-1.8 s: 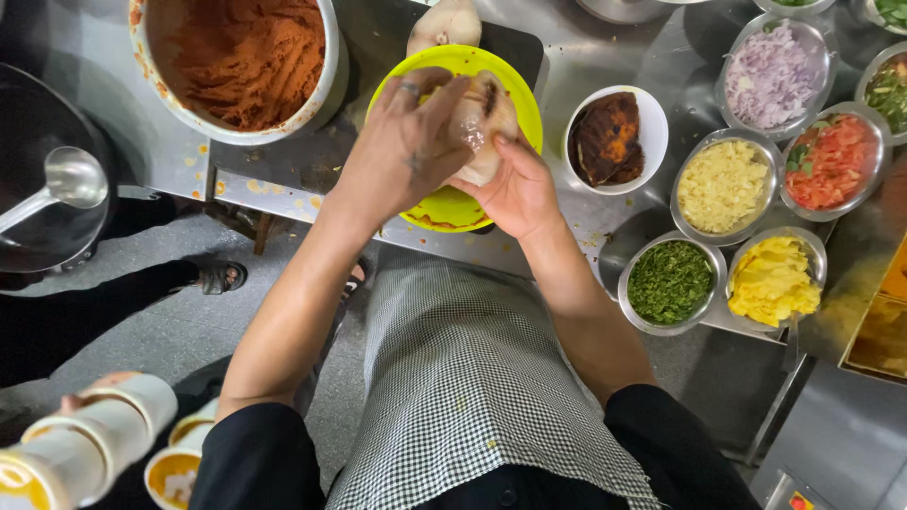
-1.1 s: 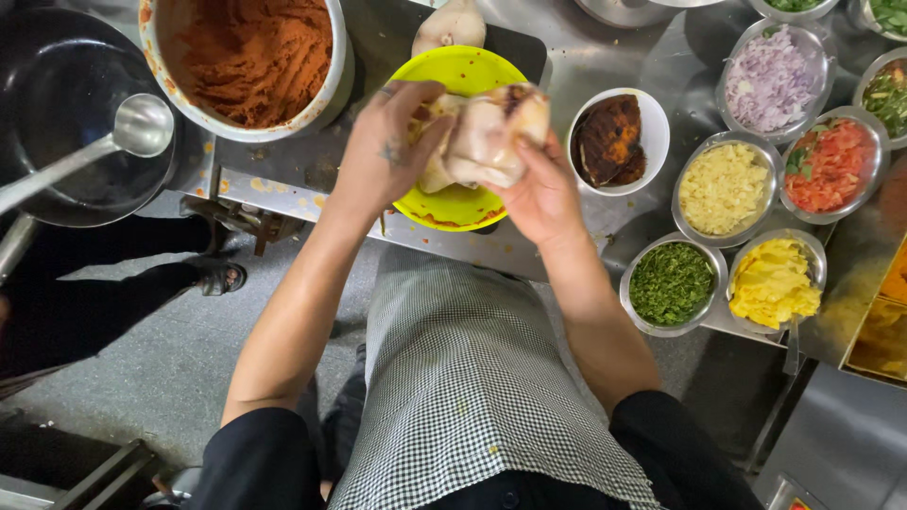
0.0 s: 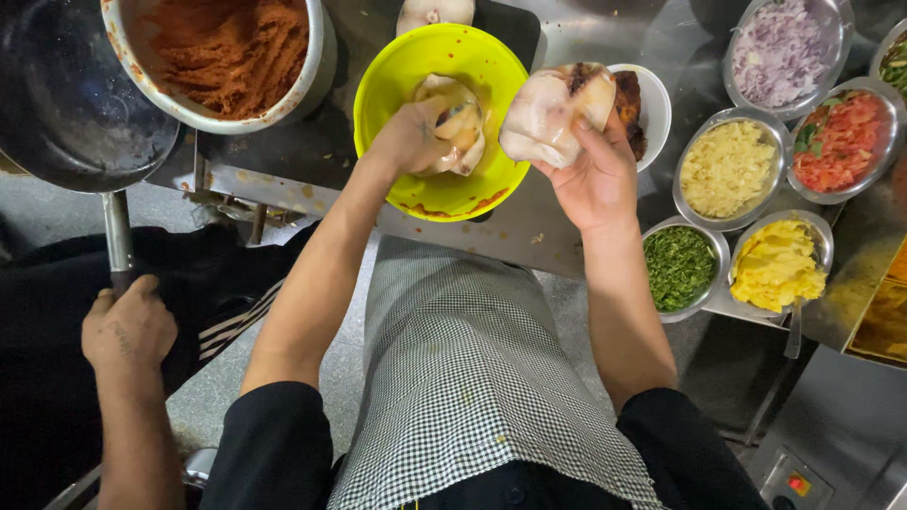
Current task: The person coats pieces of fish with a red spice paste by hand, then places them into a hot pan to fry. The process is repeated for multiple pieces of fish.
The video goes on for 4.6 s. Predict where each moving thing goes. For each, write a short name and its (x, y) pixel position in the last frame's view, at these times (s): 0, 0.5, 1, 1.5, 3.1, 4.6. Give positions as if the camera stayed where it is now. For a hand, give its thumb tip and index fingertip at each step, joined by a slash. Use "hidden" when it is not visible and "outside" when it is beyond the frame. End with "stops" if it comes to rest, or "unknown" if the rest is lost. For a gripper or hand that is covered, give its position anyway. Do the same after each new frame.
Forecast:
raw fish steak: (556, 115) (446, 128) (429, 139) hidden (392, 98) (392, 98)
raw fish steak: (451, 125) (351, 98) (370, 131) (450, 100) hidden (225, 235)
left hand: (454, 143)/(452, 112) (350, 118)/(319, 90) (371, 143)/(351, 106) (447, 95)/(417, 38) (495, 11)/outside (173, 235)/(201, 187)
right hand: (582, 121)/(577, 83) (452, 131)/(431, 96) (439, 127)/(437, 84) (489, 75)/(436, 62) outside (199, 121)/(203, 91)

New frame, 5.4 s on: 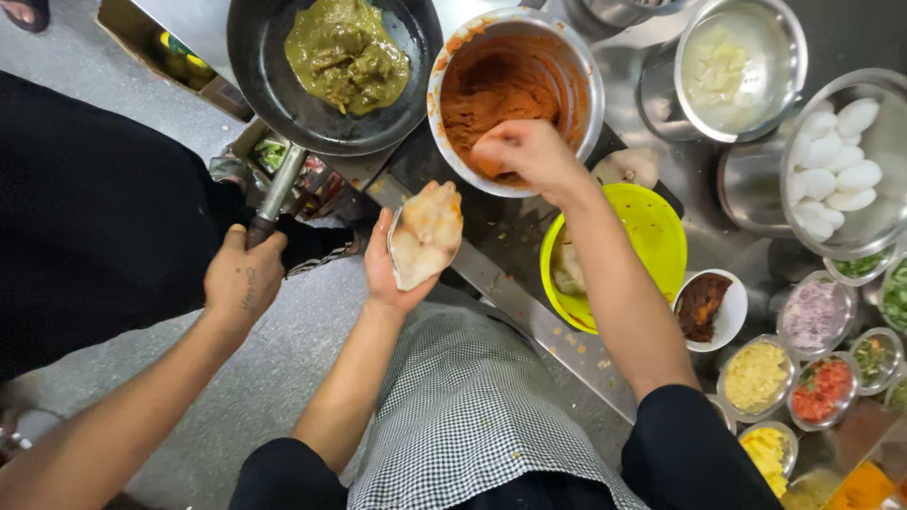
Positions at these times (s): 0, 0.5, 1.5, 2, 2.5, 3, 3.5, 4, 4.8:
raw fish steak: (425, 235) (521, 124) (527, 141) (546, 184) (544, 184) (548, 181) (555, 160) (548, 157) (558, 173)
left hand: (387, 208)/(435, 185) (481, 114)/(522, 83) (488, 109)/(535, 95) (517, 143)/(558, 132) (510, 146)/(562, 135) (514, 141)/(564, 129) (513, 133)/(560, 108) (516, 148)/(546, 113) (517, 153)/(557, 132)
right hand: (486, 150)/(481, 145) (520, 186)/(517, 136) (556, 205)/(534, 166) (593, 173)/(559, 134) (612, 193)/(586, 133) (587, 244)/(571, 178) (557, 261)/(555, 191) (565, 205)/(558, 155) (567, 190)/(565, 136)

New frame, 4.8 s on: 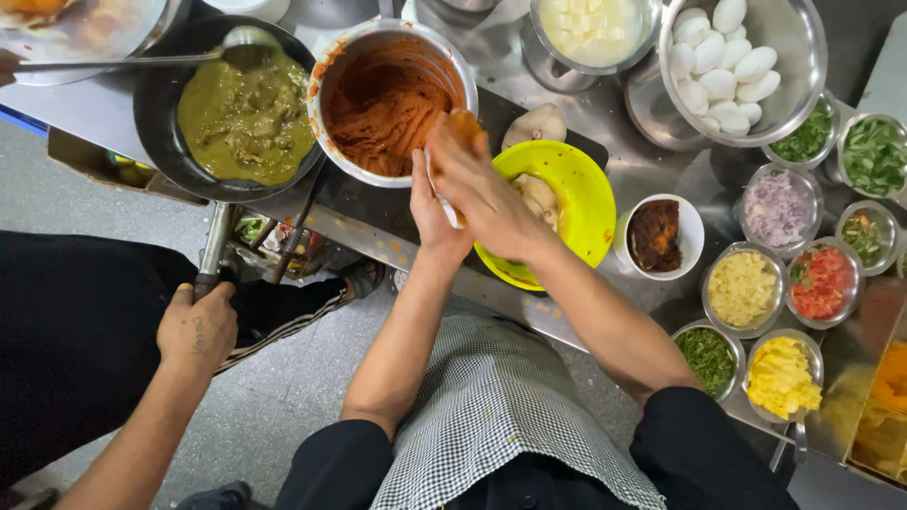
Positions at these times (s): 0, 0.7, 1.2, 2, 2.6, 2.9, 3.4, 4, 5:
raw fish steak: (456, 159) (455, 182) (458, 175) (457, 155) (466, 137) (450, 182) (446, 186) (469, 196) (472, 189)
left hand: (417, 154)/(447, 121) (412, 159)/(455, 135) (411, 153)/(458, 127) (409, 152)/(441, 113) (418, 157)/(445, 117) (408, 162)/(451, 129) (400, 166)/(445, 136) (417, 170)/(469, 145) (424, 165)/(472, 135)
right hand: (458, 173)/(444, 124) (489, 193)/(481, 116) (494, 251)/(472, 180) (466, 278)/(454, 204) (440, 221)/(437, 151) (475, 193)/(468, 128) (502, 261)/(486, 188) (547, 253)/(520, 187) (509, 292)/(482, 230)

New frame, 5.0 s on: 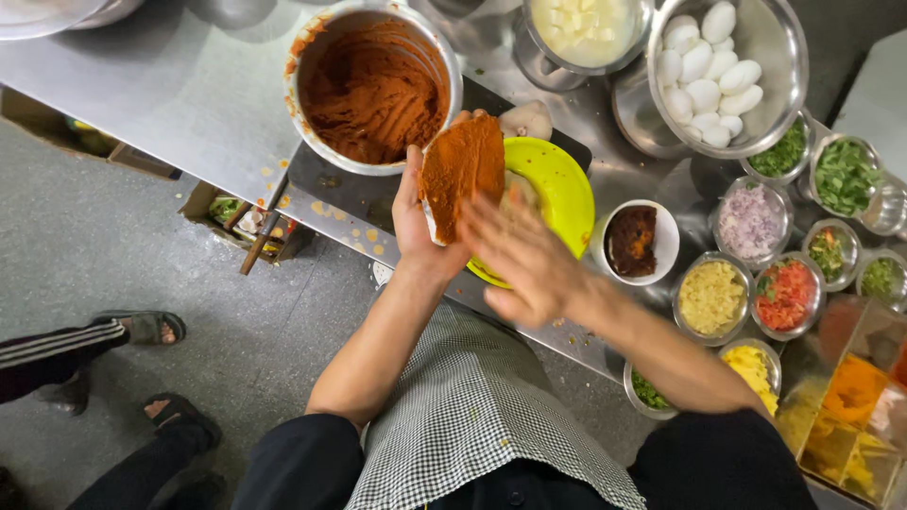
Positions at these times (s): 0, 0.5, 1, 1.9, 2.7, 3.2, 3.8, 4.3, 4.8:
raw fish steak: (462, 176) (457, 161) (453, 143) (471, 192) (467, 189) (468, 184) (465, 186) (502, 150) (581, 125)
left hand: (411, 147)/(464, 118) (413, 153)/(441, 112) (424, 163)/(446, 124) (419, 153)/(484, 132) (419, 151)/(482, 123) (415, 155)/(468, 121) (429, 156)/(467, 123) (454, 122)/(499, 71) (495, 109)/(567, 54)
right hand: (494, 286)/(470, 220) (465, 253)/(453, 177) (453, 200)/(444, 147) (546, 213)/(522, 133) (525, 287)/(499, 227) (519, 276)/(505, 208) (501, 205)/(475, 148) (515, 230)/(539, 179) (581, 221)/(587, 179)

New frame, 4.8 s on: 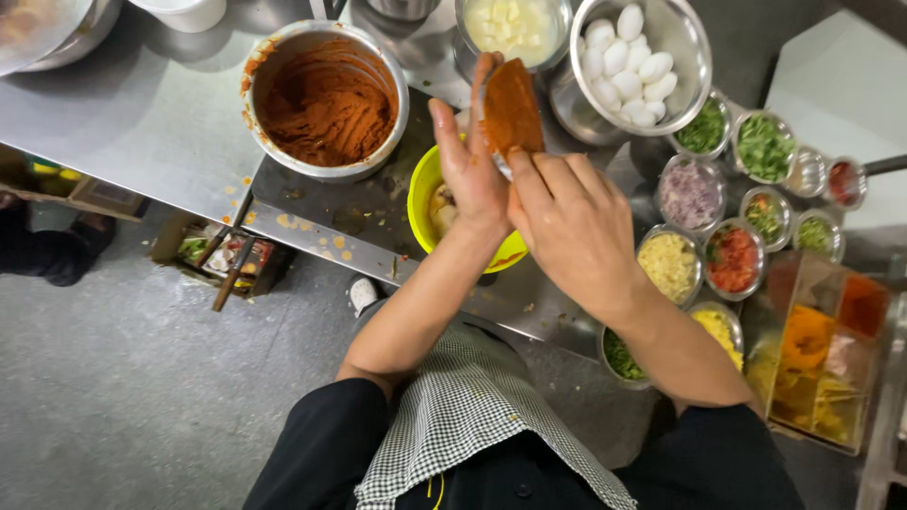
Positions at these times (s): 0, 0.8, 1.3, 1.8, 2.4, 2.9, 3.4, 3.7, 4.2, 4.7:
raw fish steak: (509, 113) (621, 126) (539, 144) (350, 210) (292, 209) (346, 139) (376, 117) (369, 118) (377, 125) (391, 141)
left hand: (433, 109)/(491, 57) (545, 107)/(601, 104) (482, 145)/(521, 129) (293, 245)/(332, 210) (231, 254)/(267, 189) (314, 163)/(342, 117) (331, 150)/(369, 113) (319, 152)/(359, 111) (314, 153)/(363, 108) (315, 157)/(383, 107)
right hand: (521, 197)/(519, 156) (670, 96)/(659, 75) (583, 88)/(560, 74) (381, 142)/(372, 120) (365, 197)/(383, 184) (367, 133)/(350, 88) (379, 168)/(369, 116) (393, 191)/(378, 140) (407, 231)/(376, 172) (423, 182)/(393, 108)

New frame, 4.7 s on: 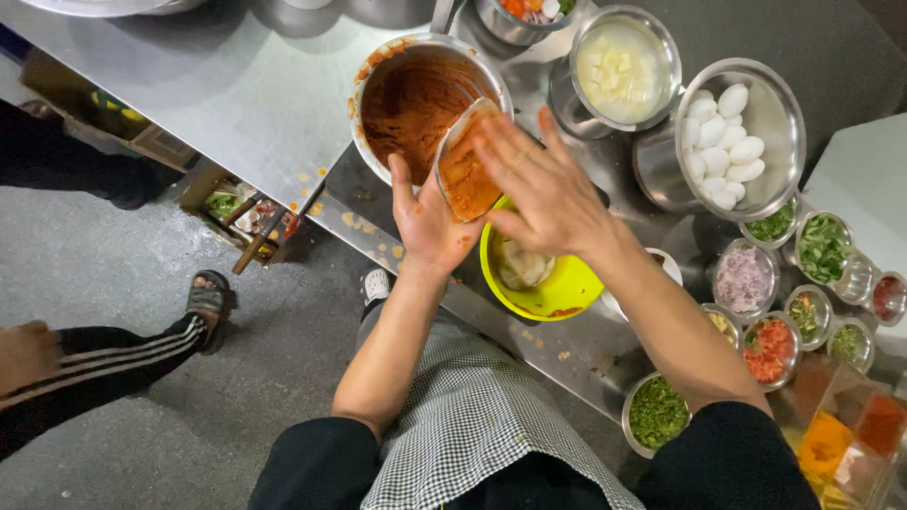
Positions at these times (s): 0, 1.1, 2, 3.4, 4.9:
raw fish steak: (469, 162) (484, 197) (495, 178) (503, 171) (514, 175)
left hand: (389, 158)/(468, 126) (390, 174)/(489, 164) (431, 182)/(493, 149) (423, 170)/(496, 162) (428, 166)/(515, 145)
right hand: (490, 210)/(482, 131) (574, 270)/(553, 202) (492, 216)/(505, 146) (471, 261)/(471, 182) (501, 262)/(535, 177)

